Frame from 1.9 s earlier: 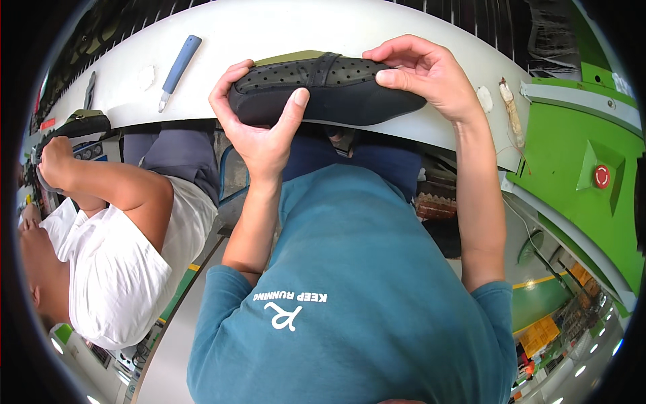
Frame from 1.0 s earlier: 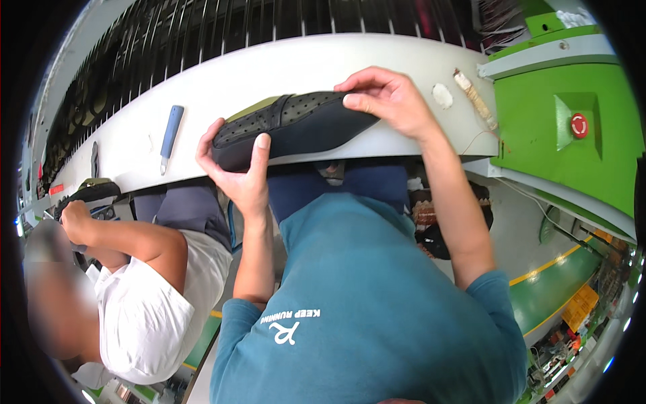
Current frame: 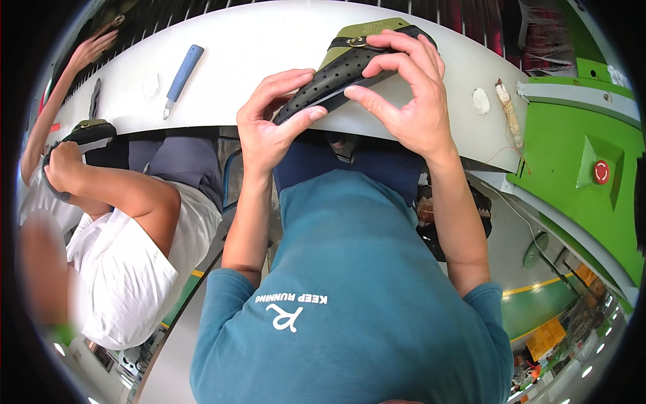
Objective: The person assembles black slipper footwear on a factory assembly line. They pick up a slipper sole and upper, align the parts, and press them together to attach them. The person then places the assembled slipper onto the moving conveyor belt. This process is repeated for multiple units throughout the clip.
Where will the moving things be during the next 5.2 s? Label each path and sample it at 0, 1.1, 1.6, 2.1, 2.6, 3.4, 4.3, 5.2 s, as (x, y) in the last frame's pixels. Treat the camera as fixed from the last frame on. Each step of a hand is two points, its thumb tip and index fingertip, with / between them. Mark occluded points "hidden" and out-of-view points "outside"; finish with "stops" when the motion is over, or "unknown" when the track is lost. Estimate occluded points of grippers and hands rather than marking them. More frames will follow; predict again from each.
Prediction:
black perforated slipper on olive-green last: (348, 69) (330, 73) (334, 59) (345, 57) (357, 50) (357, 52) (334, 29) (354, 36)
left hand: (321, 111)/(308, 77) (278, 55)/(291, 65) (334, 72)/(328, 40) (334, 60)/(321, 45) (340, 58)/(320, 50) (339, 61)/(318, 49) (289, 11)/(283, 38) (341, 66)/(321, 25)
right hand: (351, 95)/(375, 75) (330, 74)/(360, 60) (340, 64)/(365, 54) (367, 59)/(386, 51) (371, 57)/(407, 43) (393, 63)/(403, 58) outside (354, 67)/(354, 37)

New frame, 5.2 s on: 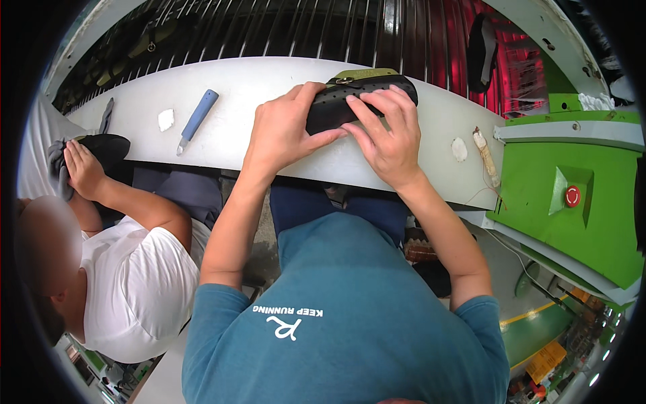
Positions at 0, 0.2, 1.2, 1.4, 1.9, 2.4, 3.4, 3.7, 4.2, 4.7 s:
black perforated slipper on olive-green last: (351, 99) (355, 104) (350, 93) (346, 96) (344, 96) (337, 82) (365, 152) (335, 165) (286, 161) (307, 142)
left hand: (340, 125)/(324, 88) (341, 135)/(331, 91) (347, 108)/(342, 74) (341, 99)/(337, 73) (333, 87)/(326, 70) (303, 55)/(298, 69) (393, 214)/(370, 55) (366, 198)/(308, 82) (318, 209)/(243, 112) (278, 157)/(236, 135)
right hand: (351, 125)/(352, 101) (352, 131)/(360, 113) (361, 108)/(369, 90) (355, 102)/(367, 80) (348, 81)/(344, 62) (388, 37)/(367, 51) (432, 153)/(326, 80) (372, 174)/(292, 126) (308, 106)/(282, 99) (357, 52)/(354, 66)

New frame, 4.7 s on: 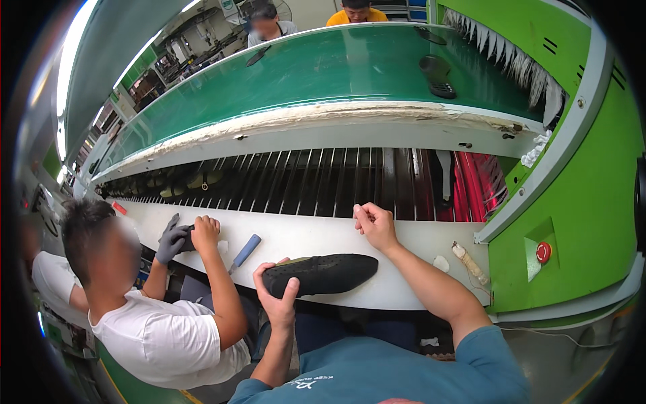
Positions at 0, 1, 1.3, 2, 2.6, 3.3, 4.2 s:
black perforated slipper on olive-green last: (319, 275) (281, 75) (281, 70) (242, 84) stops
left hand: (298, 283)/(272, 266) (282, 103)/(270, 79) (271, 93)/(265, 69) (259, 95)/(252, 91) (362, 230)/(354, 217) stops

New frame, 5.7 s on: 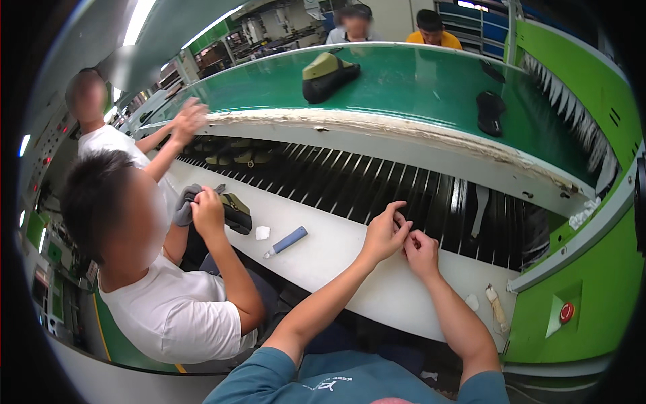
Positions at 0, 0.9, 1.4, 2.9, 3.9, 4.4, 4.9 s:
left hand: (410, 224)/(403, 203) (407, 222)/(410, 224) (410, 219)/(409, 225) (410, 237)/(411, 231) (416, 237)/(415, 234) (427, 242)/(424, 237) (422, 251)/(423, 245)
right hand: (404, 233)/(406, 242) (406, 234)/(407, 243) (434, 225)/(446, 231) (408, 232)/(410, 239) (414, 232)/(414, 240) (422, 236)/(423, 241) (307, 288)/(272, 225)

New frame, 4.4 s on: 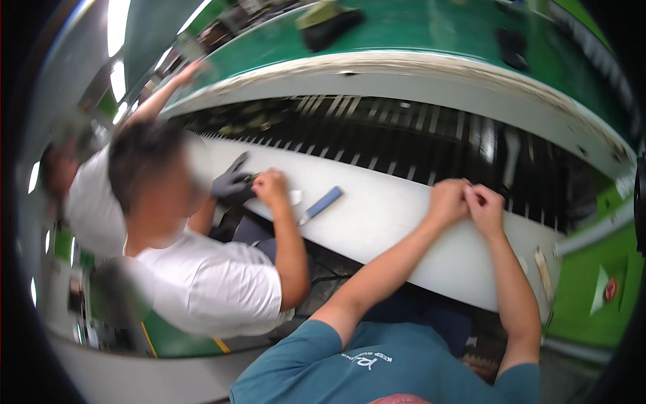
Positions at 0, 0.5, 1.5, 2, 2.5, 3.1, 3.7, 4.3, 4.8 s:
left hand: (472, 195)/(468, 189) (468, 205)/(467, 198) (457, 189)/(454, 187) (471, 195)/(468, 194) (463, 190)/(457, 189) (473, 192)/(469, 191) (463, 191)/(461, 188) (474, 193)/(471, 190) (468, 192)/(465, 190)
right hand: (467, 189)/(468, 194) (362, 275)/(306, 193) (333, 90)/(315, 54) (581, 38)/(583, 39) (236, 24)/(260, 24) outside outside unknown

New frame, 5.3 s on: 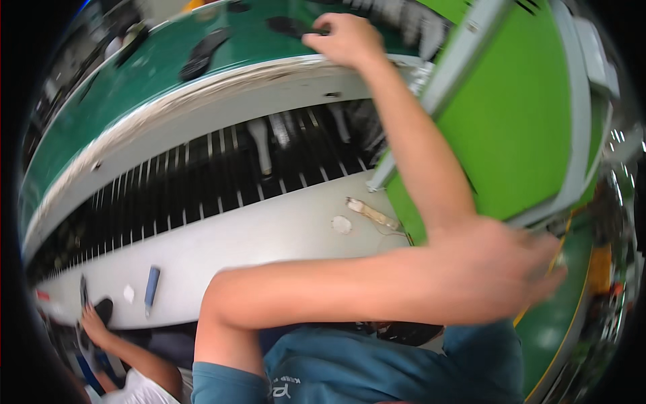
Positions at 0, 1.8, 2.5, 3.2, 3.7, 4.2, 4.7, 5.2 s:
black slipper upper with grey underside on last: (340, 123) (275, 191) (283, 229) (276, 244) stops
black rubber slipper sole: (297, 28) hidden (286, 27) (286, 169) (307, 226) (309, 241) (320, 243) (309, 245)
left hand: (489, 271)/(524, 262) (281, 242)/(284, 211) (289, 213)/(279, 185) (213, 157)/(282, 118) (250, 197)/(327, 178) (291, 227)/(313, 209) unknown
right hand: (304, 40)/(317, 24) (324, 34)/(337, 32) (302, 33)/(317, 27) (317, 239)/(341, 190) (308, 280)/(333, 235) (301, 294)/(316, 236) (309, 246)/(305, 211) (297, 250)/(288, 220)

